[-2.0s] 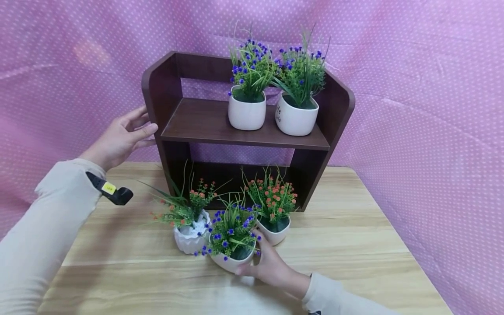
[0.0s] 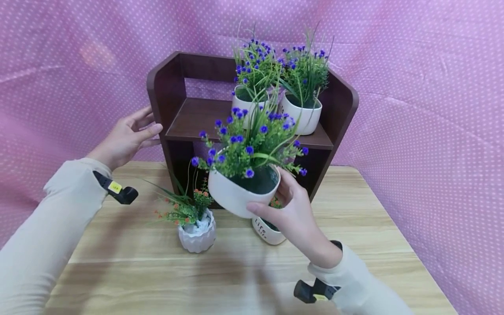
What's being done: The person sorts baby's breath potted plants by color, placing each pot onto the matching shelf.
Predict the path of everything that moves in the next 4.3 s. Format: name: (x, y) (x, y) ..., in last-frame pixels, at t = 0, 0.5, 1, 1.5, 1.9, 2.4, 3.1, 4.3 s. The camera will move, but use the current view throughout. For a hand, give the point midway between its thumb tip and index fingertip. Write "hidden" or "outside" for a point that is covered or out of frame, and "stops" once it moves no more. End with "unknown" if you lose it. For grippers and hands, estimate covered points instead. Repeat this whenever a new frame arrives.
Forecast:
purple baby's breath in white pot: (246, 172) (233, 132) (216, 107) (206, 93) (203, 91) (201, 91) (200, 91) (199, 87)
right hand: (253, 184) (239, 147) (221, 124) (209, 108) (205, 105) (201, 105) stops

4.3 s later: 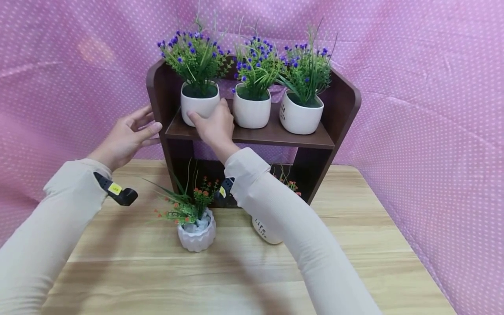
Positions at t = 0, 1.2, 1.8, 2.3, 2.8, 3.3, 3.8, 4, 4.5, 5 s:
orange baby's breath in white lettered pot: (265, 227) (265, 227) (265, 227) (265, 227) (265, 227) (265, 227) (265, 227) (265, 227) (265, 227) (260, 210)
right hand: (201, 105) (207, 112) (222, 130) (251, 152) (288, 175) (313, 191) (298, 214) (289, 220) (277, 221) (274, 222)

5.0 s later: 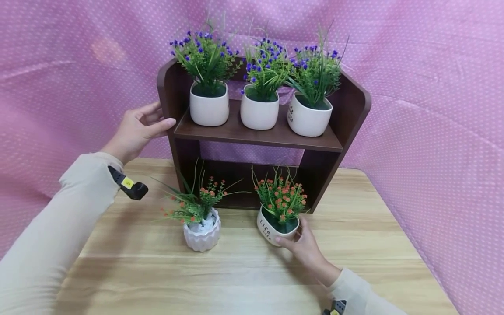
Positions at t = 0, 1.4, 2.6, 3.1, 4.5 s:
orange baby's breath in white lettered pot: (279, 215) (281, 215) (283, 185) (284, 175) (284, 173)
right hand: (280, 225) (283, 222) (283, 192) (280, 182) (279, 181)

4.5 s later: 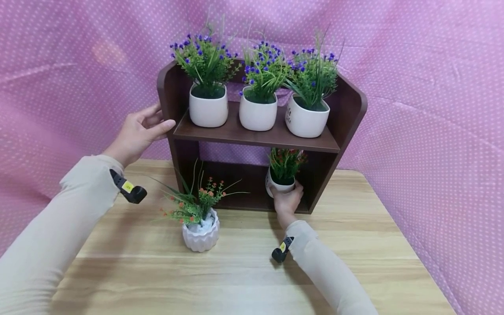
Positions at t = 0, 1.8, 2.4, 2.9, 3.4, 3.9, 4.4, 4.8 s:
right hand: (278, 182) (267, 199) (242, 214) (225, 221) (211, 226) (203, 228) stops

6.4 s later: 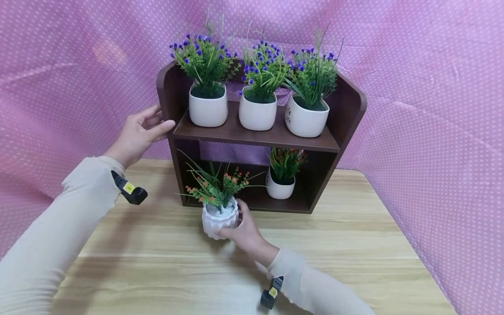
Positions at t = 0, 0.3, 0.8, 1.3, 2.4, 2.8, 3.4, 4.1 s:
orange baby's breath in ribbed white pot: (220, 207) (222, 198) (226, 182) (226, 174) stops
right hand: (222, 213) (224, 205) (225, 192) (224, 182) stops

